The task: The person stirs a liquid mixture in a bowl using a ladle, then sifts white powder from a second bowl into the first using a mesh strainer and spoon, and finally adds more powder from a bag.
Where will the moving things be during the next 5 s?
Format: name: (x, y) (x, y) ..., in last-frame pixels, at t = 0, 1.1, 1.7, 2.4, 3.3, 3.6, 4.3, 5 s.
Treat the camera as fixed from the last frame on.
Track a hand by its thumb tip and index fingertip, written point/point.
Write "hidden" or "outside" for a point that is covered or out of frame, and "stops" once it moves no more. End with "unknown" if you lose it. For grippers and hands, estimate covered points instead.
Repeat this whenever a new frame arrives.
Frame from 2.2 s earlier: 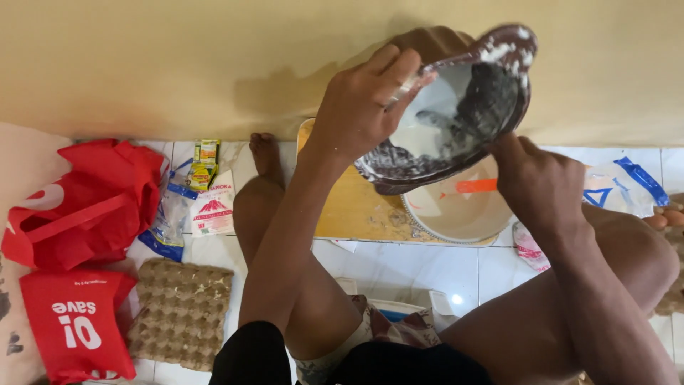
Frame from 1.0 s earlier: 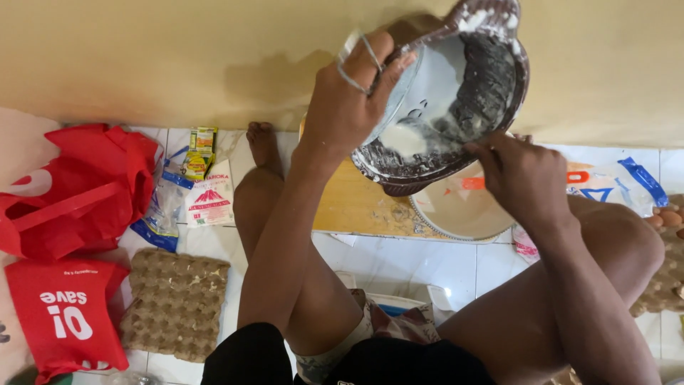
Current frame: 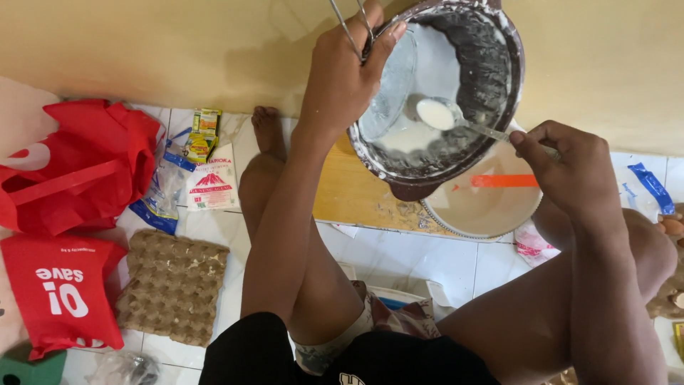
dark brown bowl with handles: (436, 94) (443, 118) (380, 138) (362, 170) (359, 178) stops
mesh strainer with wire handle: (389, 91) (395, 107) (345, 132) (340, 167) stops
short metal spoon: (462, 122) (448, 110) (434, 136) (387, 194) (381, 197) (395, 203) stops
clear and blue Segitiga Biru flour bag: (641, 190) (641, 190) (641, 190) (641, 190) (641, 190) (641, 190) (641, 190) (414, 104)
left hand: (399, 30)/(377, 47) (405, 44)/(381, 62) (343, 78)/(336, 90) (330, 133)/(326, 140) (335, 150)/(326, 165) (393, 122)/(384, 125) (461, 64)/(440, 65) (394, 86)/(394, 63)
right hand: (515, 135)/(518, 155) (495, 125)/(509, 143) (478, 142)/(490, 150) (413, 208)/(409, 202) (412, 198)/(414, 204) (423, 143)/(428, 143) (513, 50)/(500, 50) (453, 119)/(463, 107)

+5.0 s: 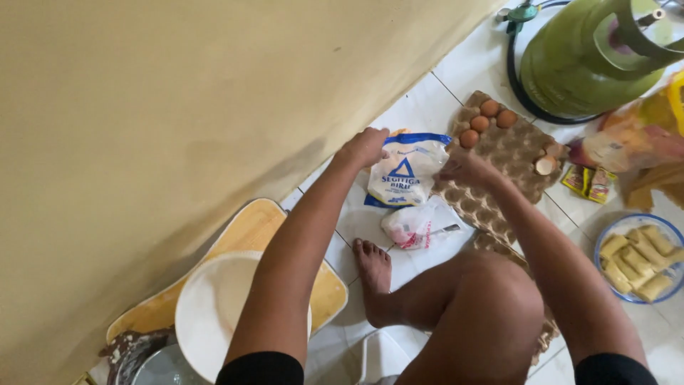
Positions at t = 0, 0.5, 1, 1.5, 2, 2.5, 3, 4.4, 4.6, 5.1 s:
clear and blue Segitiga Biru flour bag: (404, 170) (408, 167) (447, 107) (459, 63) (458, 95) (454, 122) (453, 143) (454, 138) (456, 144) (457, 154)
long metal spoon: hidden hidden (475, 113) (495, 79) (482, 128) (484, 150) (492, 190) (476, 186) (473, 183) (468, 187)
left hand: (387, 155)/(387, 140) (384, 151)/(387, 157) (413, 76)/(415, 85) (371, 160)/(357, 101) (361, 145)/(390, 128) (368, 149)/(388, 139) (370, 148)/(399, 142) (363, 144)/(383, 138) (367, 145)/(388, 143) (374, 145)/(396, 152)
right hand: (432, 178)/(440, 172) (443, 159)/(444, 166) (495, 93)/(491, 91) (527, 41)/(530, 52) (504, 107)/(519, 111) (493, 139)/(483, 135) (535, 183)/(546, 195) (502, 178)/(490, 167) (488, 175)/(484, 192) (481, 186)/(472, 183)

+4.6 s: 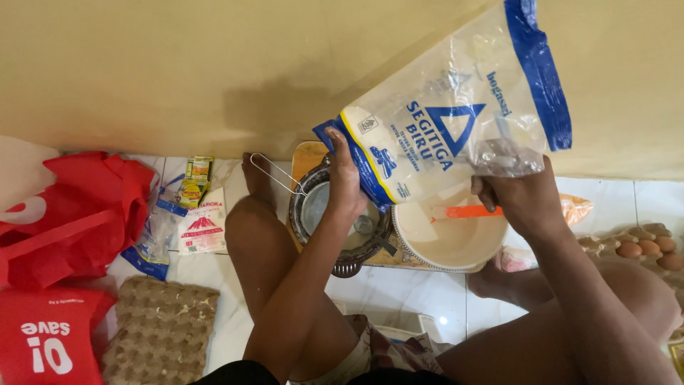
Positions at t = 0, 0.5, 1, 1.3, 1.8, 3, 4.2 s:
clear and blue Segitiga Biru flour bag: (447, 120) (448, 131) (425, 114) (425, 126) (411, 118) stops
long metal spoon: (467, 178) (461, 175) (500, 159) (529, 163) (543, 185) (459, 200) (446, 209)
left hand: (332, 133)/(362, 122) (343, 130)/(373, 132) (316, 127)/(347, 116) (317, 129)/(349, 123) (301, 127)/(332, 113) (299, 130)/(326, 112) (296, 129)/(326, 112)
right hand: (487, 167)/(481, 190) (477, 174)/(466, 169) (520, 166)/(539, 160) (554, 168)/(586, 170) (576, 180)/(604, 191) (476, 200)/(490, 203) (478, 243)/(474, 232)

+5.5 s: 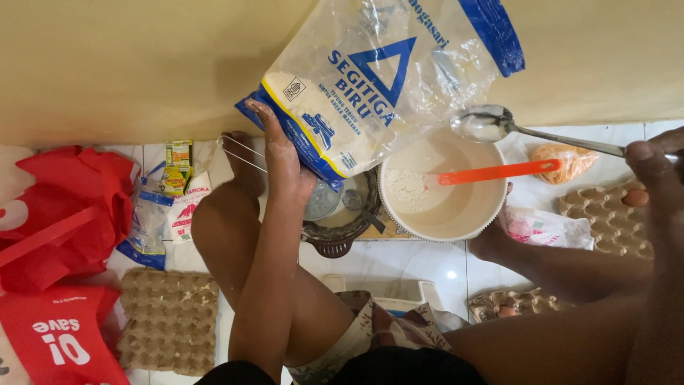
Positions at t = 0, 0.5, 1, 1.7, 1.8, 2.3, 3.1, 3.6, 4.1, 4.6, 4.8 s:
clear and blue Segitiga Biru flour bag: (381, 77) (427, 99) (437, 105) (411, 100) (411, 100) (390, 92) (374, 81) (379, 79) (376, 78) (390, 80) (390, 80)
long metal spoon: (545, 136) (496, 133) (447, 155) (491, 145) (503, 142) (539, 147) (468, 168) (440, 181) (513, 148) (546, 124) (556, 108)
left hand: (250, 108)/(288, 83) (291, 109)/(331, 92) (300, 107)/(328, 106) (280, 107)/(318, 98) (276, 109)/(309, 99) (259, 111)/(294, 88) (243, 113)/(277, 87) (243, 111)/(275, 86) (244, 113)/(278, 87) (255, 111)/(294, 83) (255, 110)/(295, 83)
right hand: (638, 149)/(645, 151) (535, 143)/(541, 151) (489, 159)/(485, 161) (556, 140)/(553, 162) (571, 138)/(564, 156) (625, 147)/(612, 163) (514, 167)/(506, 166) (478, 194)/(468, 188) (610, 174)/(567, 154) (655, 137)/(655, 129) (651, 141)/(659, 110)

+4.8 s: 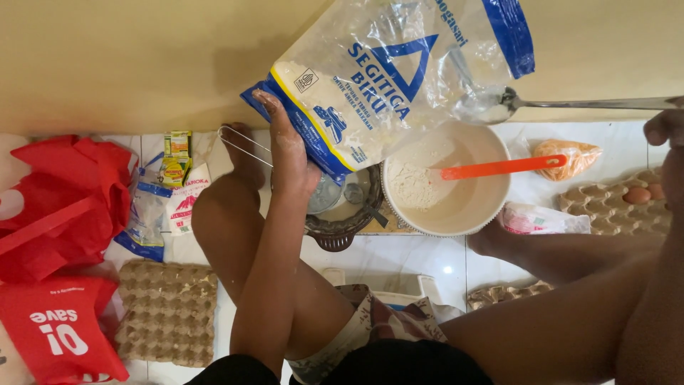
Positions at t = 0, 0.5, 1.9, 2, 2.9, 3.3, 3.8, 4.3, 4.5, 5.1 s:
clear and blue Segitiga Biru flour bag: (395, 71) (432, 95) (414, 90) (407, 87) (381, 68) (381, 66) (382, 63) (382, 64) (389, 71) (436, 106)
long metal spoon: (561, 104) (464, 144) (525, 136) (534, 139) (558, 135) (487, 143) (468, 142) (539, 126) (541, 120) (459, 158)
left hand: (257, 99)/(297, 72) (287, 100)/(323, 84) (275, 90)/(319, 85) (270, 92)/(311, 79) (245, 96)/(285, 70) (245, 97)/(282, 71) (243, 97)/(283, 70) (247, 99)/(281, 72) (251, 99)/(291, 69) (301, 97)/(338, 94)
right hand: (656, 139)/(665, 107) (509, 148)/(494, 145) (583, 123)/(627, 170) (594, 128)/(630, 171) (610, 138)/(629, 161) (523, 151)/(545, 158) (531, 159)/(516, 174) (605, 130)/(604, 144) (600, 128)/(597, 147) (508, 161)/(503, 172)

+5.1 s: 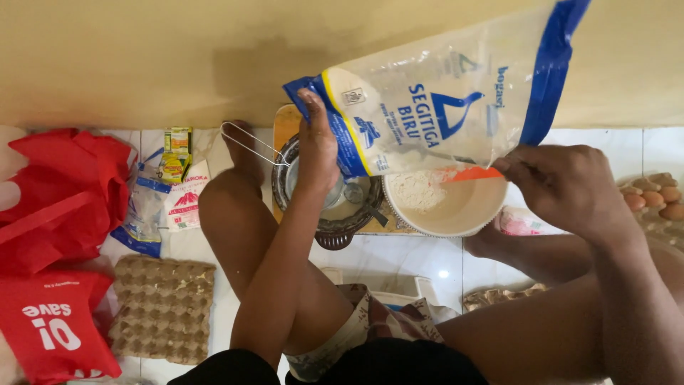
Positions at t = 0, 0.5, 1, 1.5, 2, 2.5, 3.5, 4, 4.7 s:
clear and blue Segitiga Biru flour bag: (438, 107) (446, 116) (426, 103) (374, 79) (380, 72) (388, 74) (564, 85) outside (570, 141)
long metal spoon: (460, 159) (441, 171) (520, 152) (523, 160) (461, 159) (540, 135) (664, 109) outside (585, 148)
left hand: (306, 95)/(341, 93) (325, 99)/(356, 100) (291, 94)/(329, 86) (241, 98)/(277, 72) (254, 78)/(267, 75) (256, 97)/(295, 69) (420, 115)/(462, 95) (683, 63)/(665, 63) (561, 113)/(550, 109)
right hand: (508, 163)/(503, 173) (477, 167)/(480, 188) (571, 152)/(568, 175) (593, 169)/(590, 189) (505, 187)/(501, 189) (602, 160)/(592, 173) (588, 128)/(556, 128) outside (590, 147)/(587, 154)

